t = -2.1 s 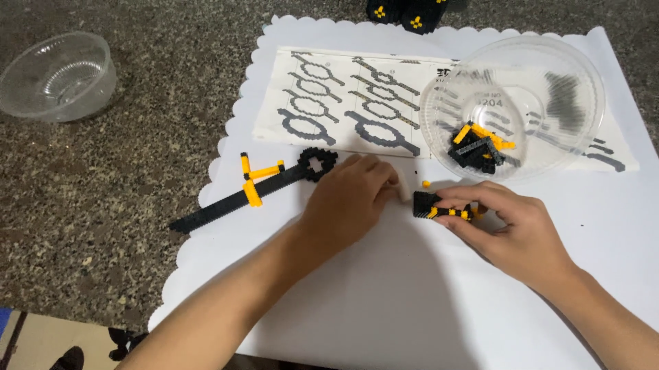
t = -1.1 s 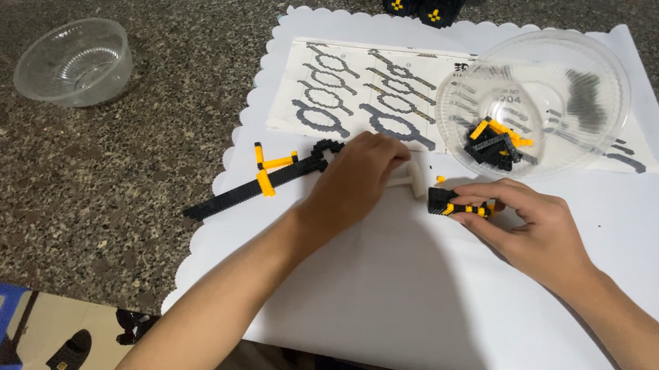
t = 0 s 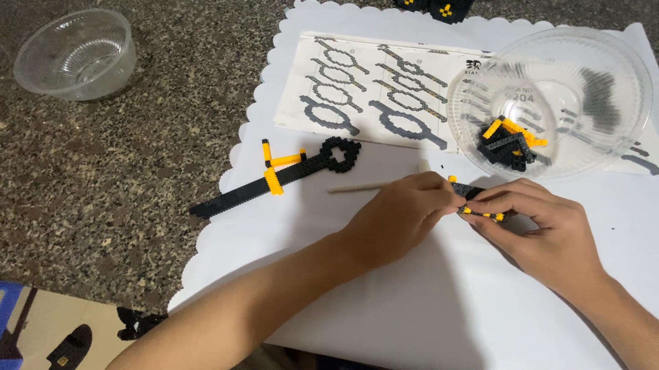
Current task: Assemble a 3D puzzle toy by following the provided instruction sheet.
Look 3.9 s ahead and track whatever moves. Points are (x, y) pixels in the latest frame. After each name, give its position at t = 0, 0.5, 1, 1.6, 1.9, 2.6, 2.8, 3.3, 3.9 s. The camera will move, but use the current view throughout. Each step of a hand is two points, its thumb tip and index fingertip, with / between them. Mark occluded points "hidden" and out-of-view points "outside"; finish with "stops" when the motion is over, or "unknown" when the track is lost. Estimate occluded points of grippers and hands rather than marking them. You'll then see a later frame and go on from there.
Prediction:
left hand: (449, 205)/(455, 210) (447, 205)/(459, 203) (451, 212)/(451, 207) (451, 210)/(441, 216) (451, 212)/(446, 211) (441, 204)/(444, 215) (435, 203)/(438, 217) (424, 210)/(446, 214) (428, 162)/(432, 166)
right hand: (470, 222)/(470, 212) (469, 222)/(471, 212) (469, 223)/(469, 213) (469, 222)/(468, 209) (470, 219)/(473, 179) (471, 219)/(478, 181) (469, 217)/(475, 181) (471, 217)/(472, 181) (471, 218)/(468, 186)

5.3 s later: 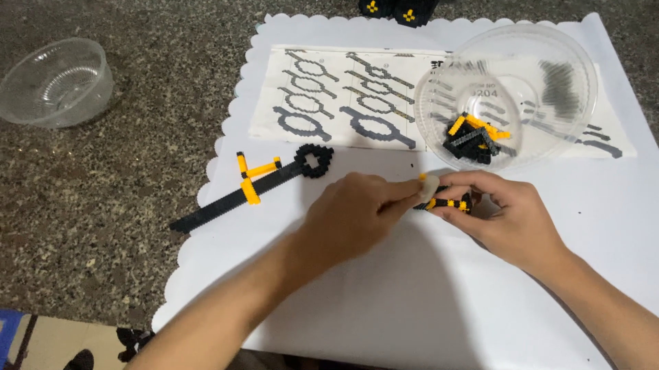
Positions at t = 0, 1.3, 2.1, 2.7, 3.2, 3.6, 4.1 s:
small white plastic mallet: (422, 190) (437, 178) (357, 184) (311, 187) stops
black and yellow striped brick assembly: (444, 201) (443, 203) (432, 199) stops
left hand: (417, 196)/(430, 186) (424, 189)/(438, 167) (381, 174)/(386, 173) (397, 181)/(407, 174) (402, 201)/(412, 187) (401, 201)/(409, 192) (402, 202)/(409, 193)
right hand: (437, 212)/(437, 184) (447, 218)/(438, 181) (469, 198)/(461, 179) (471, 207)/(459, 199) (461, 217)/(456, 198) (491, 171)/(484, 159) (468, 194)/(480, 150)

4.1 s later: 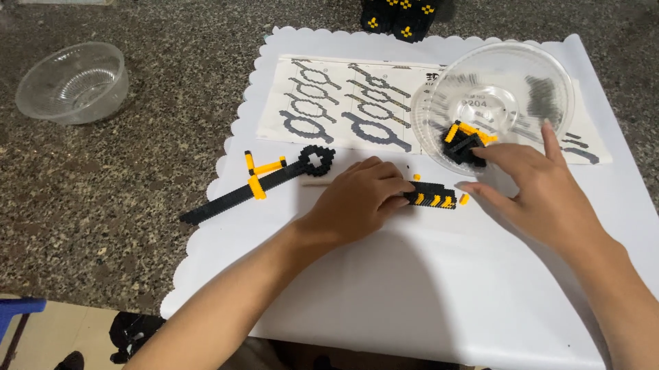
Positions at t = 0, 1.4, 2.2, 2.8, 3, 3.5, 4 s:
tiny yellow brick: (417, 177) hidden hidden (424, 201) (423, 200) (422, 202) hidden
left hand: (404, 201)/(410, 192) (404, 182)/(410, 177) (402, 172)/(415, 171) (417, 199)/(432, 192) (416, 200)/(431, 192) (418, 204)/(432, 193) (412, 201)/(417, 203)
right hand: (465, 194)/(477, 153) (442, 209)/(441, 185) (437, 216)/(431, 192) stops

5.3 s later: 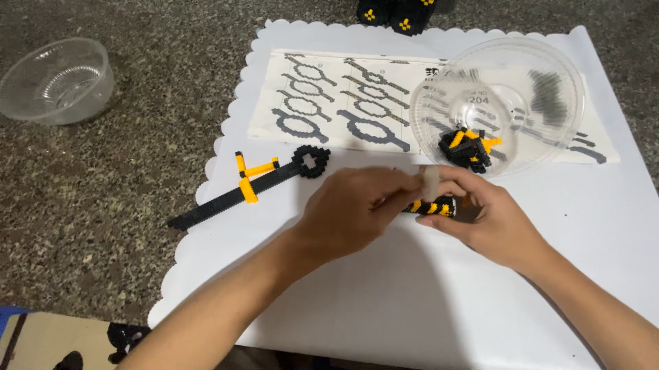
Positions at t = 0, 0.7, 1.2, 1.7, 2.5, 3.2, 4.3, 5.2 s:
small white plastic mallet: (424, 185) (421, 187) (404, 166) (325, 185) (325, 185) (365, 180) (407, 195) (322, 186)
left hand: (414, 189)/(418, 195) (414, 193)/(414, 196) (402, 161)/(394, 175) (418, 220)/(431, 186) (423, 209)/(442, 187) (376, 192)/(373, 164) (404, 203)/(397, 209) (428, 187)/(438, 149)
right hand: (423, 222)/(419, 178) (424, 217)/(420, 194) (425, 215)/(421, 177) (442, 211)/(439, 161) (442, 210)/(441, 159) (433, 213)/(436, 165) (415, 226)/(415, 180) (492, 166)/(479, 119)

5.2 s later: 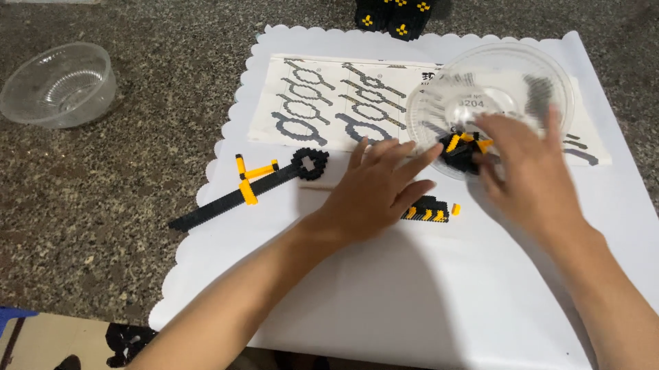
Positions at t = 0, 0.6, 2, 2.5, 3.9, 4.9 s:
clear plastic bowl with bricks: (490, 110) (486, 121) (494, 133) (494, 124) (484, 119) (484, 119)
left hand: (427, 187)/(436, 150) (428, 179)/(427, 149) (432, 191)/(431, 169) (432, 182)/(434, 143) (404, 210)/(413, 205) (399, 204)/(408, 206)
right hand: (489, 166)/(476, 121) (461, 172)/(467, 130) (456, 168)/(444, 148) (465, 153)/(460, 134) (428, 220)/(424, 184) (424, 223)/(416, 181)

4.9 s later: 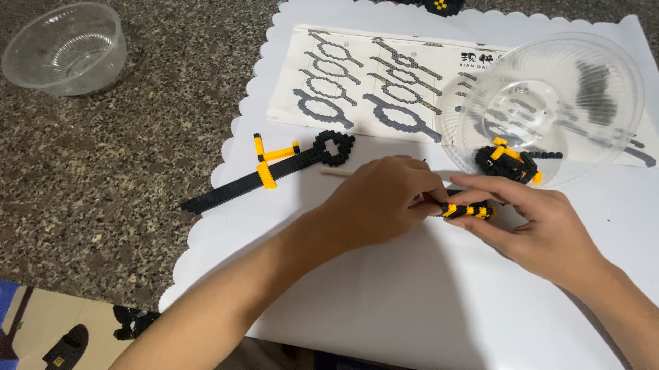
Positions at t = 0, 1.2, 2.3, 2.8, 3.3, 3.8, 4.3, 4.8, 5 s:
clear plastic bowl with bricks: (541, 112) (541, 112) (541, 112) (536, 111) (540, 113) (535, 112) (531, 114) (551, 101) (551, 101)
long black brick strip: (544, 155) (544, 155) (539, 119) (514, 130) (514, 130) hidden hidden hidden hidden
short yellow brick: hidden hidden hidden hidden hidden hidden hidden (564, 123) (534, 159)
left hand: (431, 202)/(441, 204) (411, 201)/(422, 199) (415, 183)/(469, 160) (416, 207)/(424, 200) (472, 148)/(473, 153) (506, 140)/(519, 161) (499, 141)/(509, 156) (563, 127)/(565, 123) (539, 168)/(544, 151)
right hand: (458, 223)/(452, 177) (500, 206)/(493, 194) (540, 156)/(521, 134) (617, 120)/(655, 98) (596, 135)/(616, 111) (589, 142)/(596, 119) (587, 143)/(585, 125) (612, 127)/(641, 100) (542, 176)/(539, 150)

